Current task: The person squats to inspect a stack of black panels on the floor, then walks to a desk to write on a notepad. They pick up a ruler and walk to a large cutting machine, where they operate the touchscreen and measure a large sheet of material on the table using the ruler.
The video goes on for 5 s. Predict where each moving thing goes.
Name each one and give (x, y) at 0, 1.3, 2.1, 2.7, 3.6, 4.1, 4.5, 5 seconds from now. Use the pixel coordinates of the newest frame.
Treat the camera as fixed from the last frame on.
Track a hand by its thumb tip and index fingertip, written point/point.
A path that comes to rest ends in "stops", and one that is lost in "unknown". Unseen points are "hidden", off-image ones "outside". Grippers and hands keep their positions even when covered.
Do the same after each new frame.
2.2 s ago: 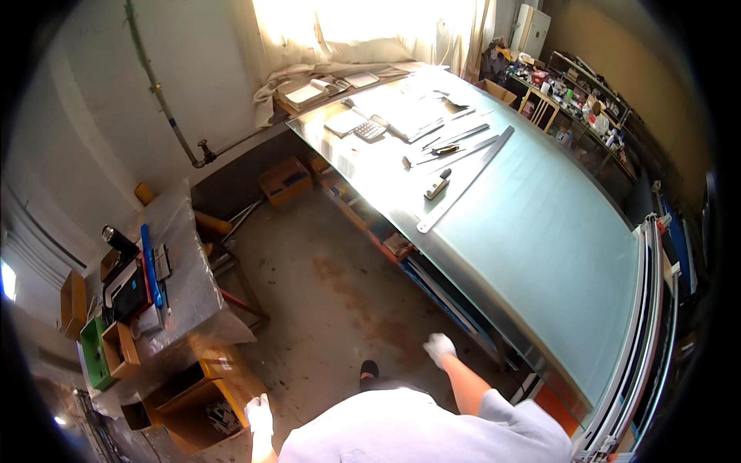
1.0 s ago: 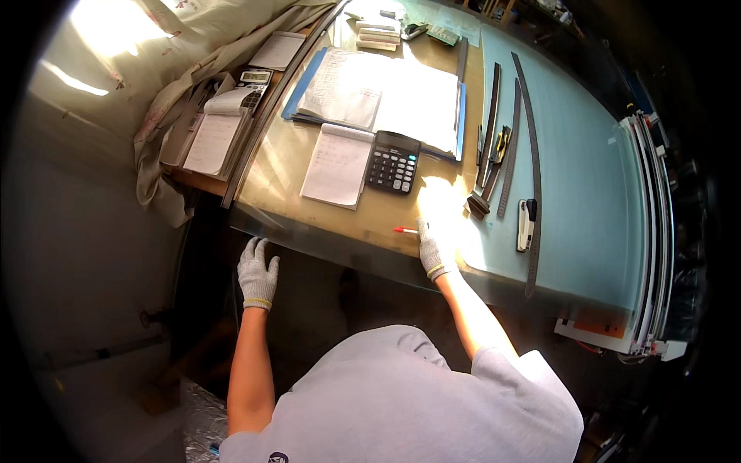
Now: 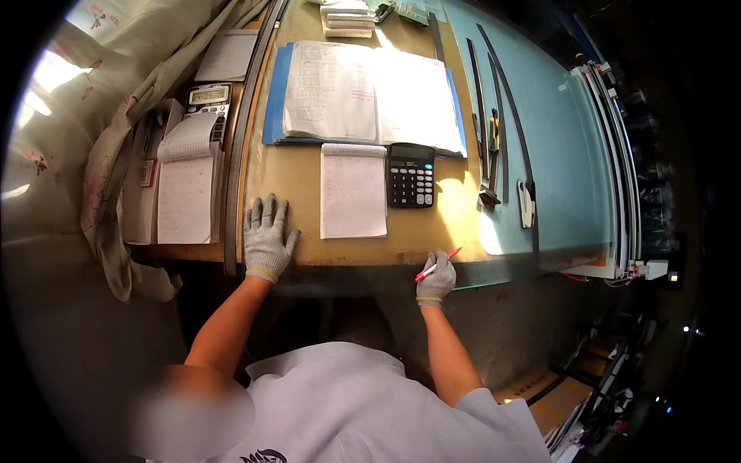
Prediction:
red and white pen: (438, 265) (426, 189) (426, 216) (397, 218) (395, 217) (409, 211) (418, 201) (423, 216)
left hand: (294, 232)/(283, 201) (327, 246)/(327, 201) (326, 243)/(326, 200) (320, 243)/(325, 200) stops
right hand: (432, 255)/(436, 255) (413, 191)/(423, 176) (411, 212)/(429, 202) (384, 219)/(395, 208) (386, 217)/(395, 207) (397, 207)/(405, 201) (406, 198)/(415, 191) (412, 212)/(419, 203)

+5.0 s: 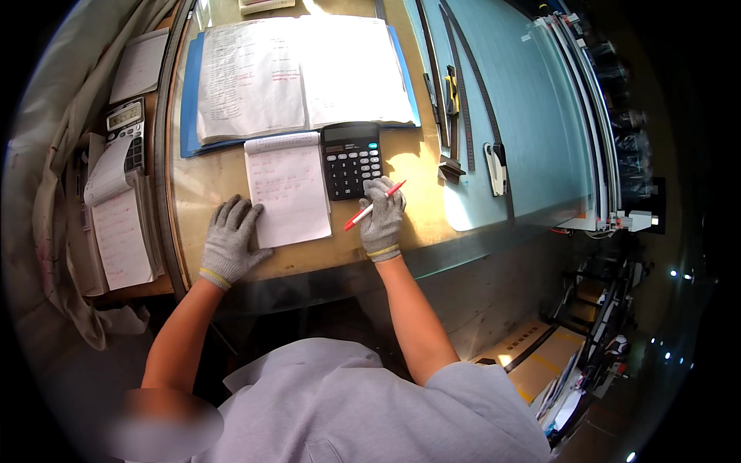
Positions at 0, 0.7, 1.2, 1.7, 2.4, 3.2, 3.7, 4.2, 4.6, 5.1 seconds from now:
red and white pen: (374, 205) (356, 192) (343, 194) (374, 207) (315, 209) stops
right hand: (362, 200)/(368, 190) (349, 191)/(351, 180) (335, 192)/(336, 180) (364, 198)/(367, 193) (295, 199)/(300, 191) (306, 199)/(300, 188) stops

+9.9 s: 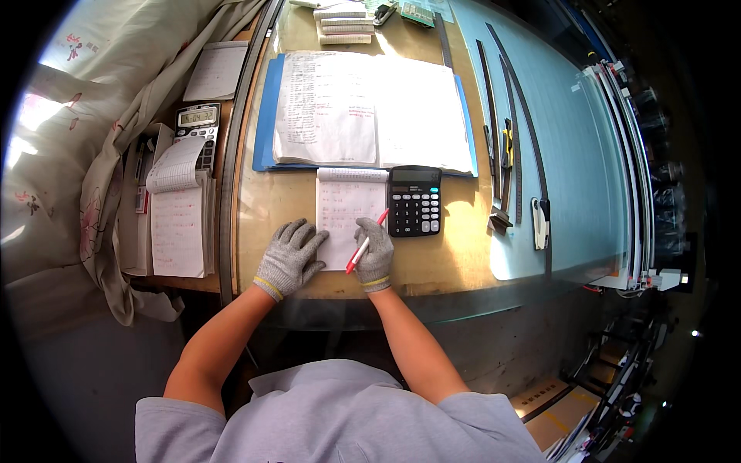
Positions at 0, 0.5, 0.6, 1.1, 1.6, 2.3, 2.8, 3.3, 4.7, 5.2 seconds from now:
red and white pen: (367, 242) (366, 242) (366, 241) (367, 241) (367, 241) (410, 270) (443, 281) (436, 268) stops
long steel ruler: (538, 150) (538, 150) (538, 150) (538, 150) (538, 150) (538, 150) (538, 150) (538, 150) (547, 256) (545, 237)
left hand: (322, 264)/(324, 232) (322, 262)/(323, 232) (322, 262)/(324, 232) (321, 262)/(323, 232) (321, 263)/(324, 232) (317, 263)/(321, 231) (306, 254)/(311, 222) (335, 246)/(312, 224) (543, 305)/(541, 304) (528, 289)/(527, 285)
right hand: (362, 233)/(361, 221) (362, 233)/(360, 221) (362, 233)/(360, 221) (362, 233)/(360, 221) (362, 233)/(360, 221) (402, 261)/(408, 249) (436, 277)/(442, 257) (532, 258)/(544, 258) (522, 361)/(532, 361) (502, 325)/(500, 322)

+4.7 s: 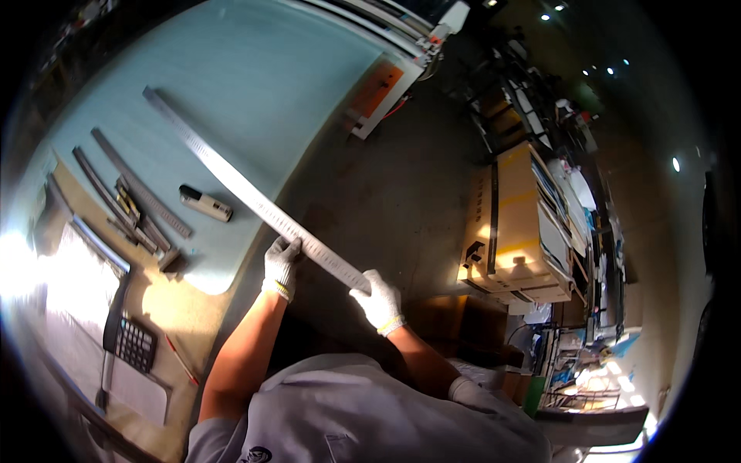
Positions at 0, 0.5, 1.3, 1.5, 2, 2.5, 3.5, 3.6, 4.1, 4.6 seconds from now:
long steel ruler: (255, 199) (254, 176) (279, 188) (277, 190) (269, 202) (264, 223) (329, 130) (339, 119) (342, 103) (374, 78)
left hand: (297, 238)/(298, 236) (270, 247)/(265, 246) (232, 299)/(226, 293) (227, 297)/(220, 295) (228, 308)/(218, 311) (239, 319)/(222, 307) (289, 205)/(276, 182) (297, 190)/(286, 168) (304, 166)/(294, 146) (360, 105)/(353, 102)
right hand: (350, 291)/(362, 278) (288, 300)/(285, 298) (359, 312)/(363, 316) (351, 300)/(355, 303) (294, 275)/(299, 272) (275, 278)/(279, 267) (406, 299)/(407, 296) (413, 295)/(412, 291) (422, 227)/(420, 234) (446, 243)/(445, 246)

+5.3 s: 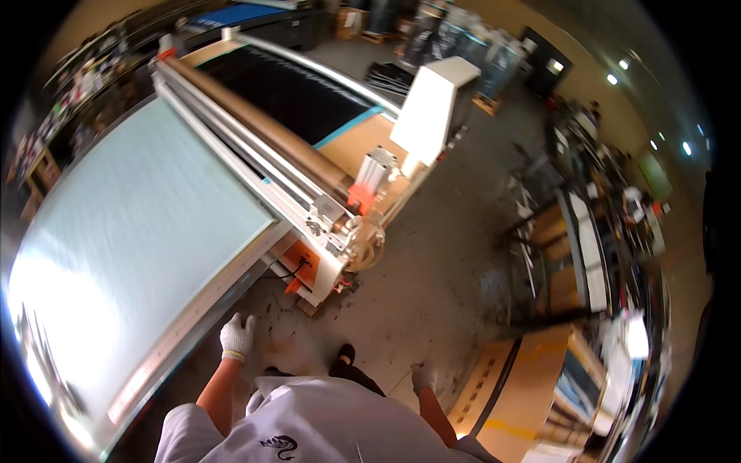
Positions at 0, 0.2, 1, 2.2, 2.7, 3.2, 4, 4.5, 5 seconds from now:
left hand: (253, 317)/(244, 323) (265, 299)/(262, 308) (234, 169)/(230, 166) (251, 174)/(241, 168) (280, 266)/(273, 273) (345, 371)/(346, 374) (346, 366)/(347, 370) (344, 359)/(346, 363) (344, 359)/(346, 363)
right hand: (415, 366)/(418, 369) (430, 325)/(433, 327) (428, 388)/(427, 397) (428, 330)/(429, 336) (418, 262)/(421, 259) (437, 177)/(446, 180) (462, 131)/(455, 110) (461, 130)/(461, 114) (458, 127)/(461, 108)

